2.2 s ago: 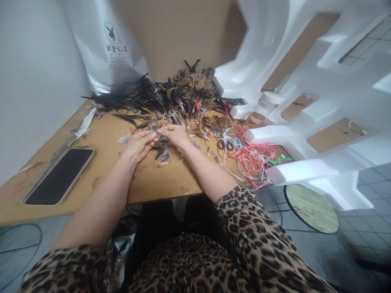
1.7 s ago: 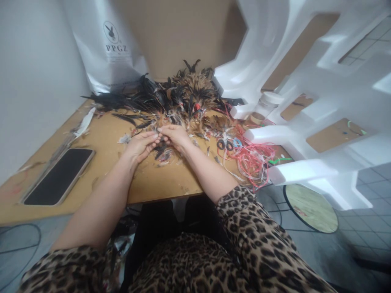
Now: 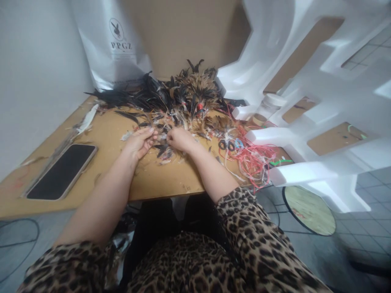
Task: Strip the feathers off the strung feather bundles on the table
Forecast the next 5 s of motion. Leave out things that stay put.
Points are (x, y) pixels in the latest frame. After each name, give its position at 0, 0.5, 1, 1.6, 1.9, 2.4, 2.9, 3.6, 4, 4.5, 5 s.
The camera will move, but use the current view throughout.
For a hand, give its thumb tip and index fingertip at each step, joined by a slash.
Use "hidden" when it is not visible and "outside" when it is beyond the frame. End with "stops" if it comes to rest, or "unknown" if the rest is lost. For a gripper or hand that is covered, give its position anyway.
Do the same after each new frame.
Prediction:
left hand: (154, 131)/(154, 130) (159, 133)/(159, 131) (161, 136)/(161, 135) (151, 129)/(150, 129) (152, 129)/(151, 129) (153, 129)/(153, 128) (154, 129)/(155, 130) (159, 132)/(159, 131) (160, 133)/(161, 132) (152, 128)/(151, 129) (153, 129)/(152, 130)
right hand: (171, 140)/(170, 141) (161, 129)/(166, 132) (161, 129)/(164, 132) (171, 135)/(171, 137) (169, 128)/(170, 131) (162, 131)/(163, 134) (160, 132)/(166, 137) (158, 128)/(164, 131) (159, 128)/(166, 131) (163, 140)/(167, 142) (166, 132)/(168, 135)

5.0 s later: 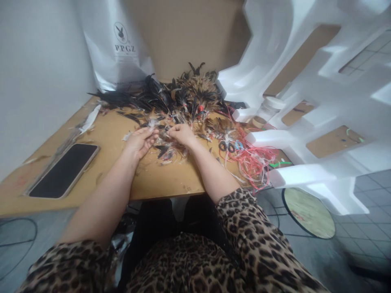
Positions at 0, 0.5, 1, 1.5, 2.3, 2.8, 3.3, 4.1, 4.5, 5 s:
small bunch of brown feathers: (152, 121) (154, 122) (157, 124) (160, 124) (162, 126) (163, 127) (162, 126) (156, 124) stops
left hand: (154, 130)/(153, 130) (156, 131)/(155, 131) (159, 131)/(157, 133) (160, 133)/(161, 132) (165, 136)/(164, 136) (165, 135)/(164, 138) (165, 135)/(164, 136) (160, 132)/(158, 134) stops
right hand: (168, 133)/(169, 136) (160, 133)/(164, 135) (160, 134)/(162, 137) (161, 127)/(166, 130) (161, 129)/(166, 133) (187, 128)/(187, 130) unknown

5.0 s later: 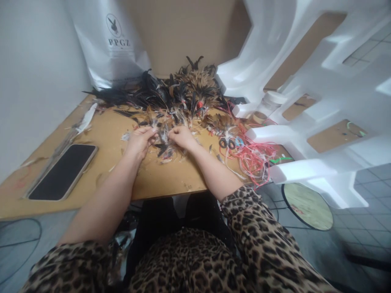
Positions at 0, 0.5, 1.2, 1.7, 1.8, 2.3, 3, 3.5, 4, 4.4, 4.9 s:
small bunch of brown feathers: (153, 121) (158, 124) (161, 127) (163, 124) (164, 125) (147, 120) (150, 122) (157, 124) (154, 123) (157, 125) (158, 124)
left hand: (158, 130)/(156, 131) (159, 131)/(158, 132) (162, 133)/(161, 134) (164, 136)/(164, 136) (165, 137)/(165, 137) (152, 129)/(151, 131) (154, 131)/(152, 132) (159, 135)/(159, 135) (157, 132)/(156, 132) (160, 134)/(160, 135) (160, 134)/(159, 134)
right hand: (170, 135)/(169, 139) (170, 133)/(169, 139) (162, 132)/(167, 134) (163, 131)/(167, 133) (164, 132)/(166, 133) (167, 135)/(167, 136) (168, 125)/(165, 126) (169, 127)/(165, 128) (168, 126)/(168, 128) (162, 127)/(164, 137) (162, 129)/(167, 131)

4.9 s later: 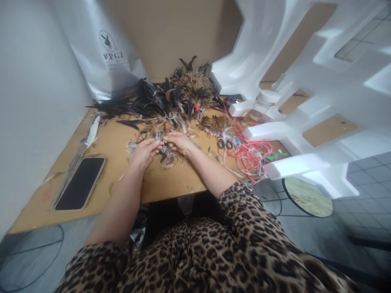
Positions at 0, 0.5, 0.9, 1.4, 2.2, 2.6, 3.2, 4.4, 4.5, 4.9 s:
small bunch of brown feathers: (158, 133) (160, 132) (160, 132) (157, 133) (147, 130) (149, 131) (156, 132) (160, 132) stops
left hand: (161, 142)/(160, 142) (162, 144)/(163, 143) (163, 144)/(163, 143) (161, 142)/(160, 143) (153, 139)/(151, 140) (154, 139)/(152, 140) (157, 142)/(154, 143) (163, 143)/(164, 143) (164, 144)/(164, 145) (165, 145)/(165, 147)
right hand: (162, 138)/(167, 138) (161, 138)/(166, 138) (160, 138)/(164, 138) (163, 138)/(164, 138) (177, 132)/(176, 131) (165, 136)/(162, 135) (169, 133)/(165, 132) (162, 138)/(165, 140) (162, 138)/(165, 140) (176, 125)/(177, 128)

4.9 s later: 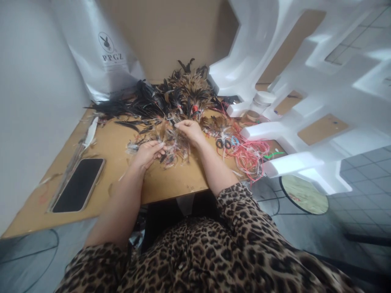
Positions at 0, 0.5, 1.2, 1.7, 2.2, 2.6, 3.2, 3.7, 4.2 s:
small bunch of brown feathers: (162, 134) (160, 133) (158, 132) (158, 132) (155, 130) (156, 131) (150, 130) (146, 130) (157, 133)
small brown and white feather: hidden hidden hidden hidden (186, 122) (169, 131) (168, 134) (164, 137) hidden
left hand: (165, 145)/(165, 148) (163, 144)/(163, 145) (162, 143)/(162, 144) (162, 143)/(162, 144) (159, 141)/(157, 143) (161, 142)/(161, 143) (156, 139)/(155, 141) (152, 137)/(151, 139) (160, 141)/(160, 143)
right hand: (175, 126)/(176, 128) (187, 138)/(186, 137) (188, 139)/(187, 138) (178, 141)/(174, 141) (185, 122)/(186, 124) (171, 133)/(172, 134) (171, 132)/(173, 132) (168, 139)/(169, 139) (166, 142)/(166, 145)

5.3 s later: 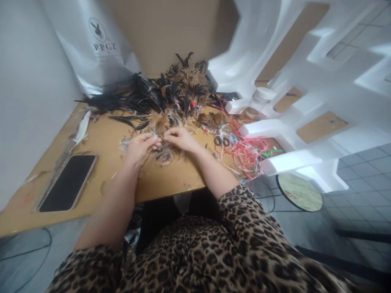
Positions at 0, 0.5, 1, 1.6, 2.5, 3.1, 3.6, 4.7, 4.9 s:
small bunch of brown feathers: (159, 125) (158, 134) (152, 125) (142, 120) (160, 137) (156, 136) (162, 138) (165, 141) (166, 142)
left hand: (158, 139)/(157, 138) (165, 149)/(166, 149) (154, 136)/(153, 135) (146, 132)/(142, 132) (164, 144)/(161, 142) (162, 140)/(161, 138) (165, 143)/(167, 141) (168, 145)/(165, 139) (170, 147)/(166, 140)
right hand: (164, 138)/(164, 140) (163, 141)/(164, 143) (164, 138)/(165, 138) (161, 136)/(162, 140) (166, 131)/(167, 132) (159, 138)/(160, 140) (166, 137)/(168, 138) (168, 142)/(167, 143) (168, 142)/(168, 143)

